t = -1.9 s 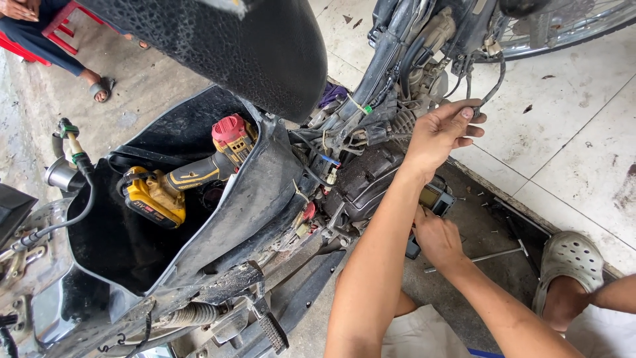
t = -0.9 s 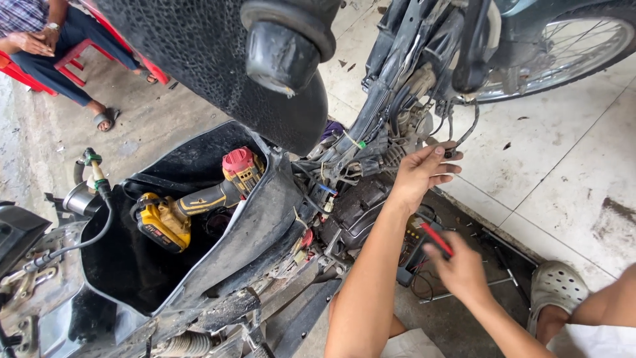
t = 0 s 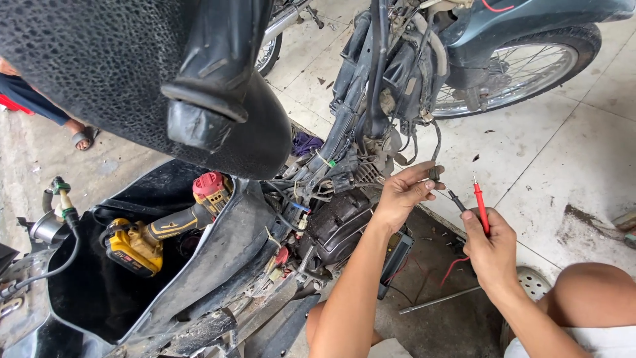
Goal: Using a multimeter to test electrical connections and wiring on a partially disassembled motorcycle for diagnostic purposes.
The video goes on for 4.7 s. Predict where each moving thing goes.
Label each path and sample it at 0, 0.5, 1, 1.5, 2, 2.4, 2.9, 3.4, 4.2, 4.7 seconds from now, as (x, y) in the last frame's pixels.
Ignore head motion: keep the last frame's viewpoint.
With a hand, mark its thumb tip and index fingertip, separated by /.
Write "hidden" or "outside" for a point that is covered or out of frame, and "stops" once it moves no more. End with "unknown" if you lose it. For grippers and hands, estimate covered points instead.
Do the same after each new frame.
red multimeter probe: (482, 207) (481, 208) (474, 206) (472, 197) (469, 201) (466, 205) (459, 207) (458, 208) (465, 209) (497, 240)
black multimeter probe: (461, 207) (464, 207) (461, 206) (453, 199) (452, 197) (449, 219) (440, 213) (441, 213) (443, 214) (450, 231)
black wire connector on a cable: (434, 173) (443, 170) (444, 171) (437, 169) (423, 169) (424, 170) (422, 171) (425, 171) (426, 173) (445, 183)
left hand: (433, 185)/(435, 164) (444, 189)/(440, 163) (448, 190)/(441, 163) (446, 194)/(440, 162) (432, 189)/(423, 157) (434, 193)/(426, 160) (432, 192)/(426, 160) (435, 194)/(430, 160) (436, 196)/(430, 162) (455, 202)/(445, 178)
right hand: (466, 214)/(467, 226) (467, 212)/(466, 219) (466, 212)/(463, 220) (468, 203)/(467, 217) (474, 214)/(465, 210) (466, 215)/(459, 220) (458, 217)/(448, 219) (458, 217)/(448, 221) (466, 218)/(456, 221) (485, 236)/(483, 237)

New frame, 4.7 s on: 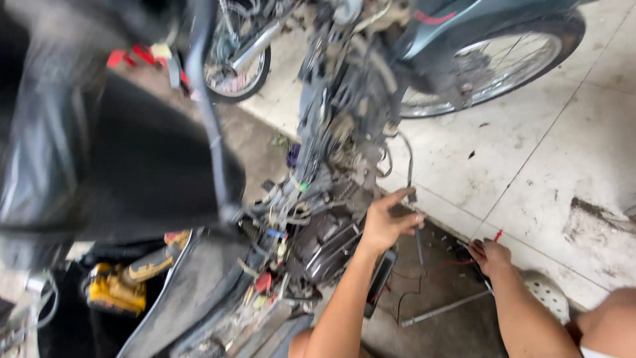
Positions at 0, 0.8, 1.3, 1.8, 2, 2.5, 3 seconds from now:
red multimeter probe: (496, 239) (410, 200) (285, 241) (280, 242) (283, 239) (282, 239) (280, 244)
black multimeter probe: (419, 246) (420, 225) (421, 216) (424, 213) (423, 211) (425, 212) (442, 212)
left hand: (421, 216)/(413, 190) (406, 195)/(405, 175) (416, 198)/(411, 174) (416, 195)/(412, 172) (414, 192)/(412, 170) (409, 193)/(412, 177) (424, 182)/(418, 160)
right hand: (483, 235)/(481, 236) (412, 205)/(399, 185) (276, 248)/(280, 242) (272, 251)/(276, 253) (276, 248)/(280, 250) (276, 250)/(280, 249) (275, 255)/(276, 252)

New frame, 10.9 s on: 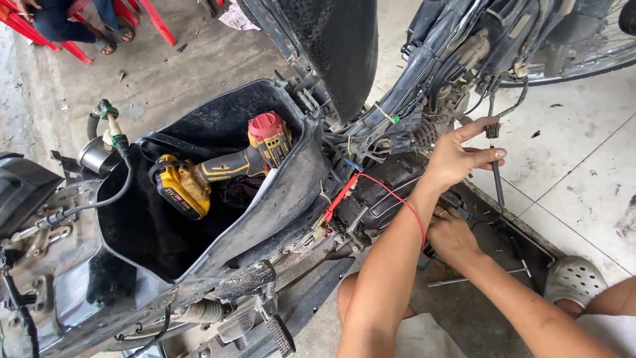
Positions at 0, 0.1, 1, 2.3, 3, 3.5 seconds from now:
red multimeter probe: (341, 197) (341, 197) (341, 197) (436, 216) hidden hidden
black multimeter probe: (498, 179) (499, 179) (498, 179) (483, 173) (487, 178) (492, 184)
left hand: (505, 152)/(500, 120) (506, 153)/(501, 120) (504, 155)/(503, 123) (495, 148)/(493, 113) (500, 154)/(495, 117) (512, 163)/(507, 124)
right hand: (421, 223)/(432, 236) (427, 223)/(439, 236) (440, 226)/(429, 223) (433, 223)/(428, 207) (432, 197)/(427, 197) (430, 199)/(422, 195)

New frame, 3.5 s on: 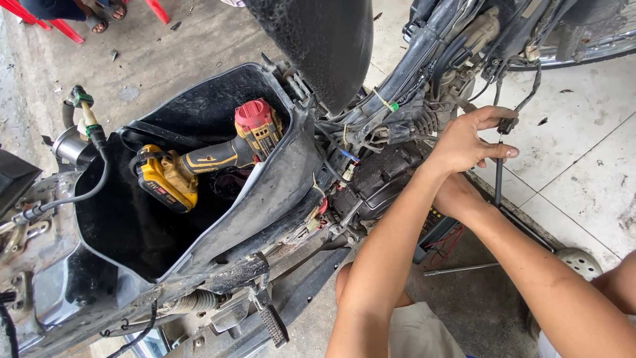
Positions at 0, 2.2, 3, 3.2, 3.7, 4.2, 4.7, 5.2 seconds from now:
black multimeter probe: (499, 176) (478, 171) (473, 170) (476, 166) (480, 167) (482, 168) (485, 170) (489, 171)
left hand: (521, 154)/(519, 111) (503, 144)/(502, 112) (501, 142)/(501, 105) (504, 140)/(504, 105) (510, 141)/(509, 110) (513, 141)/(513, 111) (515, 145)/(514, 113) (520, 144)/(517, 114)

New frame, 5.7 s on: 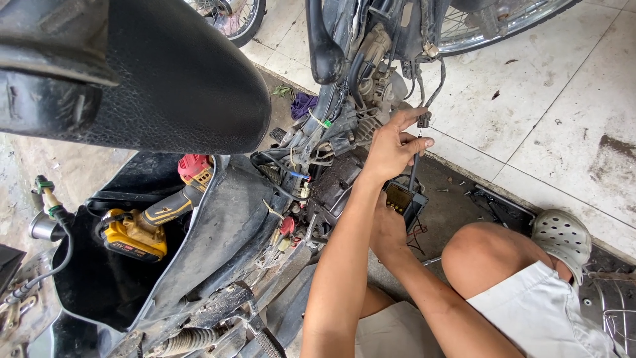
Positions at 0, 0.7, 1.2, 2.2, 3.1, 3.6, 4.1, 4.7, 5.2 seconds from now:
red multimeter probe: hidden hidden hidden hidden hidden hidden (379, 227) (401, 194) (347, 236)
black multimeter probe: (414, 168) (415, 170) (413, 172) (411, 176) (412, 175) (410, 176) (410, 175) (374, 191) (323, 242)
black wire connector on a cable: (423, 120) (424, 121) (422, 123) (417, 124) (415, 124) (414, 125) (409, 126) (406, 139) hidden
left hand: (432, 139)/(425, 111) (432, 140)/(425, 112) (431, 141)/(422, 112) (427, 143)/(418, 114) (426, 143)/(418, 113) (426, 143)/(415, 113) (422, 147)/(410, 114) (372, 186)/(360, 179) (307, 249)/(299, 247)
right hand: (369, 217)/(382, 193) (365, 220)/(379, 197) (363, 218)/(375, 204) (367, 215)/(373, 221) (367, 212)/(377, 222) (367, 216)/(376, 216) (369, 229)/(372, 223) (383, 205)/(392, 188) (336, 251)/(339, 235)

